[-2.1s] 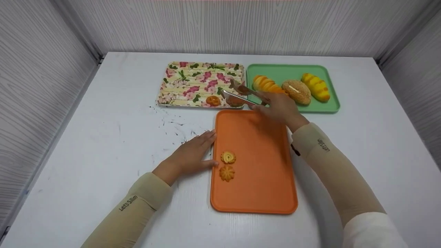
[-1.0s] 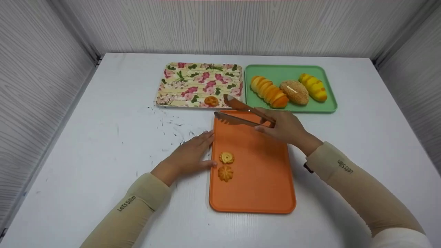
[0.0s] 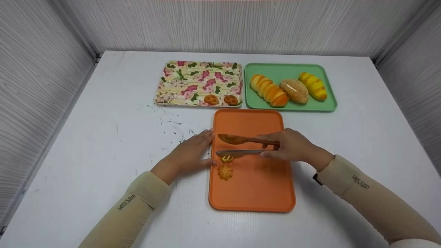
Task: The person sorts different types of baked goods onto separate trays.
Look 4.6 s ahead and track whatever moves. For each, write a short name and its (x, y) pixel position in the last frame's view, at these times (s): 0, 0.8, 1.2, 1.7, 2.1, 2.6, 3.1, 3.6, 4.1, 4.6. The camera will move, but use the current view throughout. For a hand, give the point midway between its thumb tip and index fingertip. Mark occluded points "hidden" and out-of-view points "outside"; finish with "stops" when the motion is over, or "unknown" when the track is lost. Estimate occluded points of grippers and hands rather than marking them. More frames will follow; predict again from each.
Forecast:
metal serving tongs: (249, 147) (247, 150) (246, 150) (247, 134) (242, 115) (233, 95) (232, 90) (231, 90) (233, 78) (239, 77)
round pale swirl cookie: (226, 157) (226, 157) (226, 153) (225, 136) (221, 114) (217, 92) stops
right hand: (254, 143) (251, 147) (252, 146) (252, 132) (245, 114) (235, 96) (234, 91) (233, 92) (237, 81) (245, 80)

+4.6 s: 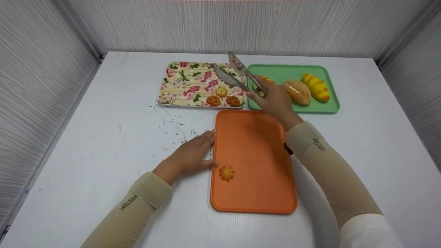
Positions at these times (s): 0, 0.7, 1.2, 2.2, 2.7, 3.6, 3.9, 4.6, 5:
metal serving tongs: (241, 79) (245, 111) (249, 140) (249, 168) (248, 167) (254, 153) (254, 153) (254, 147) (253, 129)
golden flower-shaped cookie: (227, 173) (227, 173) (227, 173) (227, 173) (226, 170) (233, 156) (233, 156) (232, 150) (232, 130)
right hand: (247, 81) (250, 112) (255, 138) (254, 164) (254, 164) (261, 152) (260, 151) (261, 145) (259, 129)

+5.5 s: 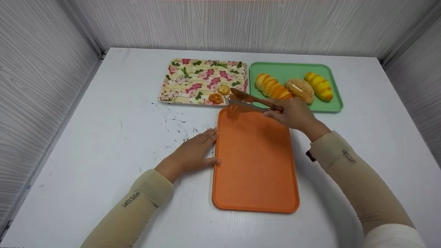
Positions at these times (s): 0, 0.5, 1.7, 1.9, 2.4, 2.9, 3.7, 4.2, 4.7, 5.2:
metal serving tongs: (255, 103) (252, 88) (253, 87) (253, 87) (257, 78) (282, 71) (324, 75) (339, 79) (355, 87) (358, 94)
golden flower-shaped cookie: (236, 101) (238, 85) stops
right hand: (260, 105) (258, 90) (256, 88) (256, 88) (262, 81) (286, 76) (326, 78) (339, 83) (351, 93) (354, 99)

